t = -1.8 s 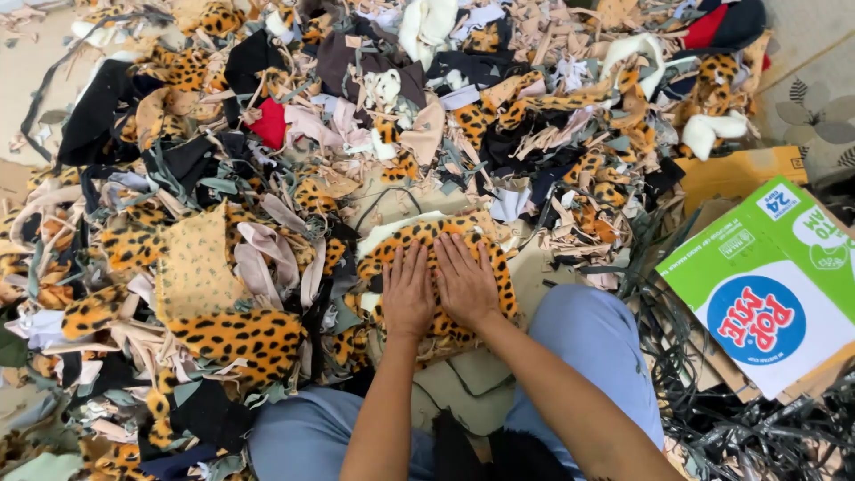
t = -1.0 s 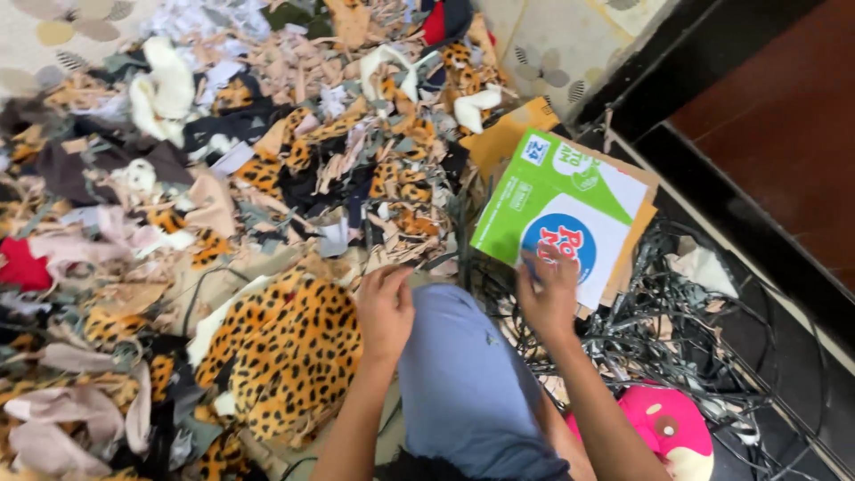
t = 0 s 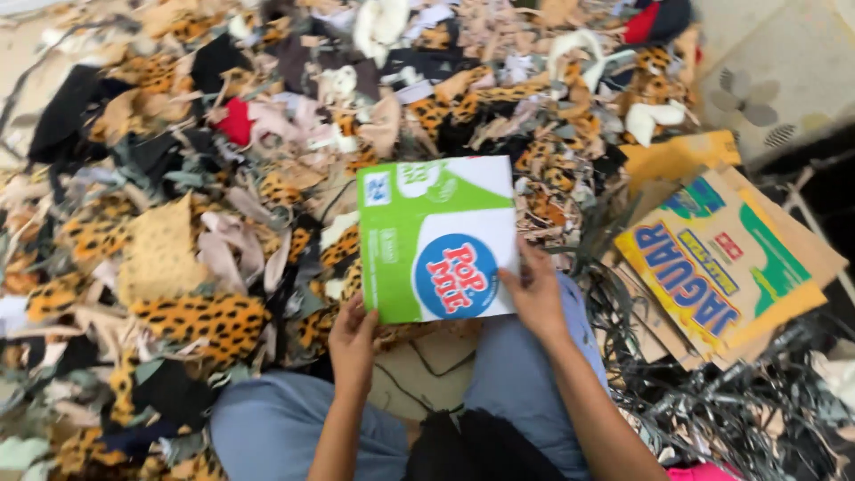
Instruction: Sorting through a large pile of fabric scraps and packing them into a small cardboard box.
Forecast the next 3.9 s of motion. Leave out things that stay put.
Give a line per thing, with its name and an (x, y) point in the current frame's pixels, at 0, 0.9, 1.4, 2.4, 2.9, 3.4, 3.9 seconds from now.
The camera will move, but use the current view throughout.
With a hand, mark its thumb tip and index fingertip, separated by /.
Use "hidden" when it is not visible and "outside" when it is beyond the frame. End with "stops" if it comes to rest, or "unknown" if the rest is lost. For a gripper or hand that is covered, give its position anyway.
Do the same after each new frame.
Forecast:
green and white Pop Mie cardboard piece: (438, 239) (389, 262) (387, 265) (379, 264) (374, 274) (359, 284) (365, 286)
left hand: (373, 312)/(361, 294) (344, 326)/(336, 317) (347, 327)/(339, 317) (354, 329)/(345, 319) (354, 330)/(345, 319) (344, 334)/(335, 323) (306, 343)/(301, 327)
right hand: (501, 274)/(521, 239) (443, 274)/(454, 242) (364, 285)/(372, 253) (366, 288)/(369, 254) (362, 293)/(369, 257) (359, 289)/(366, 255) (227, 318)/(251, 288)

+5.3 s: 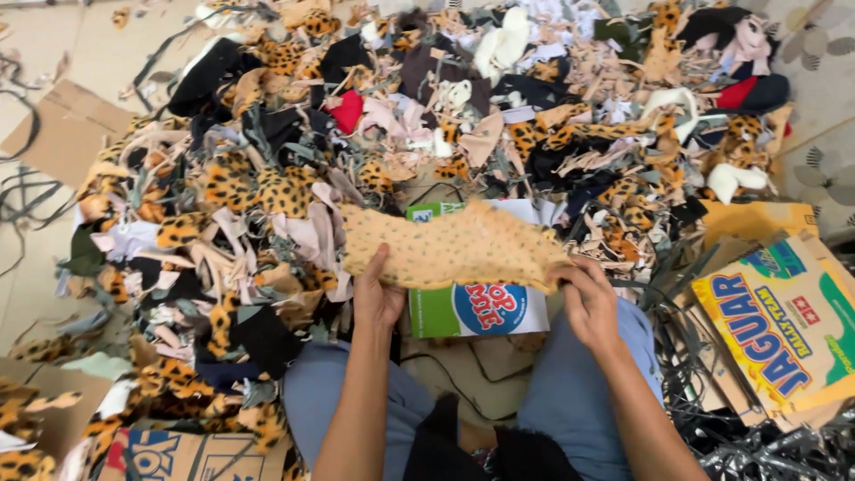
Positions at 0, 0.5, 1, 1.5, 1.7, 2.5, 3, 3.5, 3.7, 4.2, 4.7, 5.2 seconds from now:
large leopard-print fabric piece with tan backing: (452, 246) (478, 241) (481, 238) (487, 249) (483, 237) (481, 269) (476, 231) stops
left hand: (382, 248)/(376, 241) (406, 247)/(393, 249) (404, 257)/(391, 251) (462, 238)/(460, 218) (496, 279)/(490, 260) (418, 271)/(404, 260) (405, 222)/(391, 221) (405, 225)/(397, 227) (410, 225)/(393, 235) (426, 293)/(422, 286) (431, 290)/(424, 286) (379, 275)/(370, 270)
right hand: (569, 282)/(546, 277) (552, 253)/(555, 240) (558, 251)/(563, 222) (476, 241)/(476, 225) (490, 221)/(494, 207) (570, 248)/(579, 241) (572, 214)/(576, 209) (567, 215)/(577, 212) (565, 218)/(599, 215) (468, 263)/(479, 228) (466, 266)/(474, 231) (454, 270)/(466, 238)

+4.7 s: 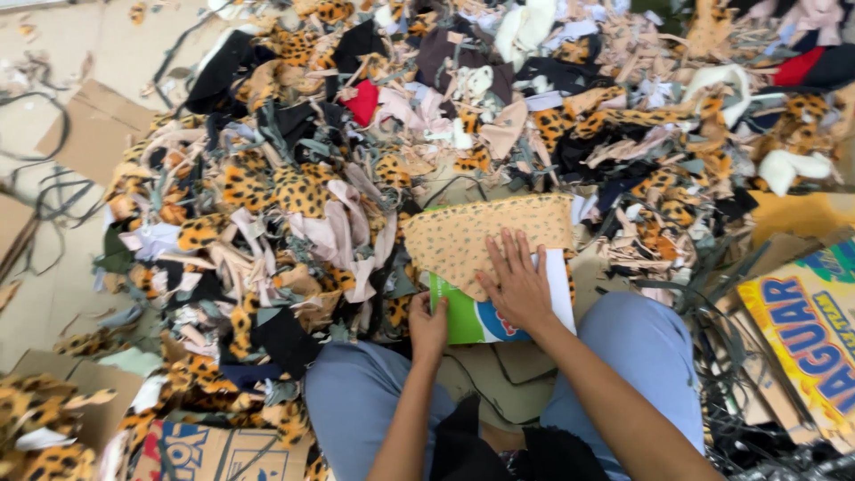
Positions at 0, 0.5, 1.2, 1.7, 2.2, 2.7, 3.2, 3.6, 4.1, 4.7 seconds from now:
small leopard-print scrap with tan backing: hidden hidden (269, 333) (334, 335) (464, 283) (464, 275) (443, 273) (449, 278) stops
long leopard-print strip with tan backing: hidden (291, 292) (291, 292) (291, 292) (291, 292) (291, 292) (291, 292) (289, 294) (244, 297) (300, 287)
left hand: (443, 299)/(436, 294) (388, 286)/(379, 281) (279, 341)/(270, 343) (339, 335)/(341, 323) (435, 282)/(427, 277) (439, 280)/(430, 276) (431, 279)/(425, 273) (282, 321)/(271, 308) (170, 343)/(169, 343) (262, 327)/(261, 315)
right hand: (478, 276)/(487, 240) (466, 280)/(478, 247) (338, 320)/(317, 305) (350, 300)/(337, 292) (500, 289)/(504, 280) (496, 278)/(504, 267) (448, 281)/(444, 270) (297, 316)/(287, 299) (290, 295)/(286, 273) (320, 275)/(327, 284)

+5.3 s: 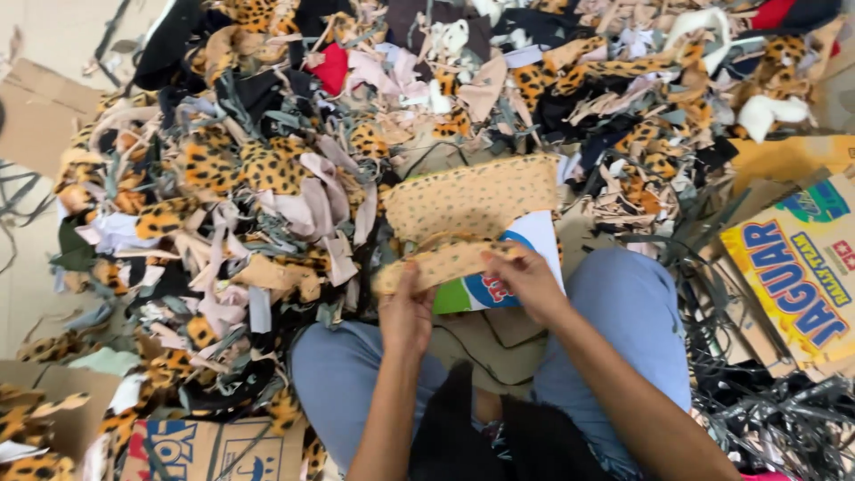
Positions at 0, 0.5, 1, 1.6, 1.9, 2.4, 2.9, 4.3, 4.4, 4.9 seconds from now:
long leopard-print strip with tan backing: (448, 263) (492, 247) stops
rounded leopard-print scrap with tan backing: (272, 166) (272, 166) (272, 166) (272, 166) (272, 166) (272, 166) (281, 170) (491, 308) (494, 302) (484, 257)
left hand: (411, 270)/(406, 265) (487, 251)/(478, 242) (478, 246)/(472, 240) (462, 257)/(461, 248) (417, 259)/(419, 254) (251, 212)/(254, 203) (272, 179)/(264, 184) (503, 324)/(483, 287) (490, 321)/(474, 291) (434, 265)/(448, 271)
right hand: (489, 265)/(492, 250) (562, 219)/(570, 217) (549, 228)/(564, 193) (483, 252)/(481, 221) (480, 255)/(477, 228) (441, 287)/(424, 276) (424, 285)/(407, 280) (506, 274)/(501, 263) (511, 269)/(508, 259) (521, 264)/(509, 255)

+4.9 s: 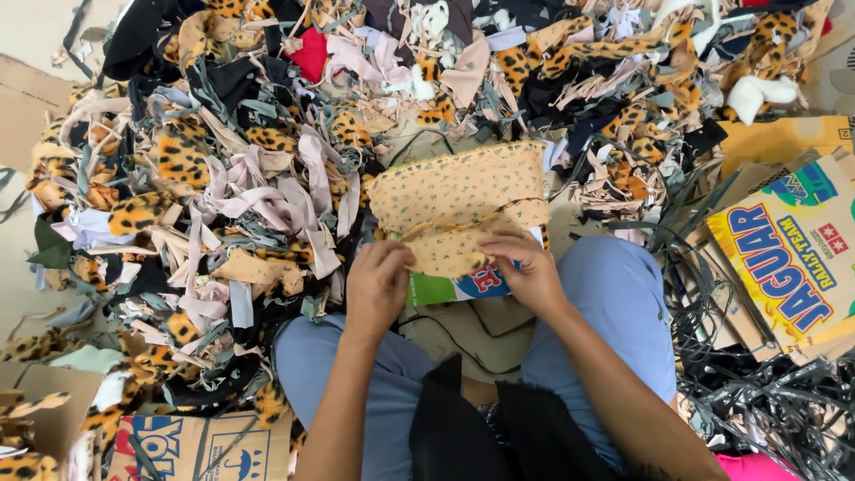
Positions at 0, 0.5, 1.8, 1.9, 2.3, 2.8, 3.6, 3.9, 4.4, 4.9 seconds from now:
rounded leopard-print scrap with tan backing: (448, 251) (448, 269) (420, 284) stops
narrow tan-backed leopard-print scrap: (261, 271) (261, 271) (261, 271) (261, 271) (290, 275) (508, 260) (505, 232) (495, 234) (518, 237) (518, 237)
short leopard-print scrap with tan backing: hidden hidden hidden hidden hidden hidden hidden (283, 260) (283, 260) (251, 281)
left hand: (401, 259)/(415, 265) (407, 284)/(419, 284) (340, 272)/(333, 267) (280, 284)/(267, 295) (285, 287)/(290, 301) (491, 276)/(482, 261) (484, 258)/(482, 254) (445, 254)/(450, 257) (247, 304)/(240, 292) (228, 282)/(224, 299)
right hand: (493, 253)/(479, 245) (491, 263)/(480, 268) (442, 270)/(428, 241) (421, 277)/(406, 255) (363, 283)/(350, 277) (511, 255)/(514, 252) (522, 237)/(535, 222) (503, 246)/(508, 235) (342, 301)/(325, 296) (281, 301)/(279, 264)

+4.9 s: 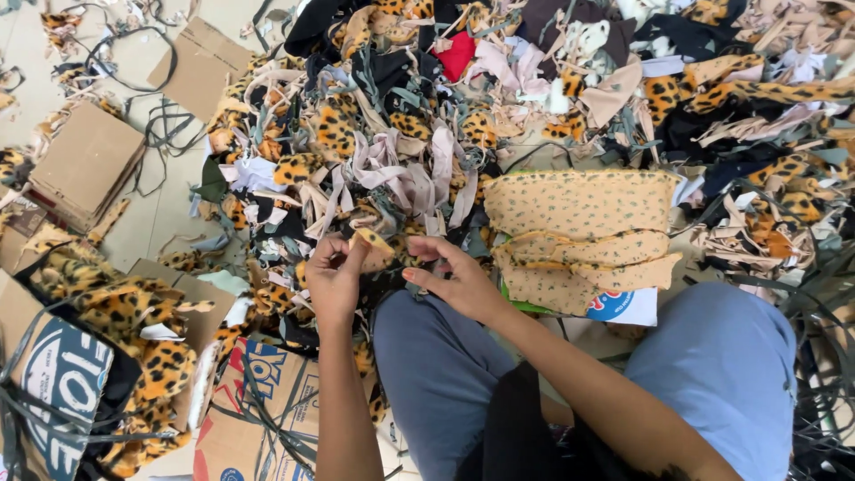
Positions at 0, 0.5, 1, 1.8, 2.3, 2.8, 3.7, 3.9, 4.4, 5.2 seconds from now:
short leopard-print scrap with tan backing: (374, 247) (422, 254) (437, 259) (504, 254) (586, 254) (600, 301) (624, 293) (618, 293) (581, 280) (581, 280)
left hand: (361, 242)/(356, 256) (368, 250)/(341, 233) (376, 245)/(382, 239) (464, 278)/(457, 236) (432, 279)/(428, 236) (572, 303)/(568, 295) (605, 292)/(598, 292) (597, 291)/(588, 287) (577, 284)/(566, 244) (575, 288)/(563, 245)
right hand: (408, 271)/(409, 238) (435, 261)/(431, 246) (463, 269)/(453, 252) (519, 258)/(507, 247) (611, 256)/(603, 253) (644, 305)/(639, 292) (669, 296)/(678, 291) (660, 296)/(671, 291) (593, 267)/(599, 232) (581, 270)/(589, 234)

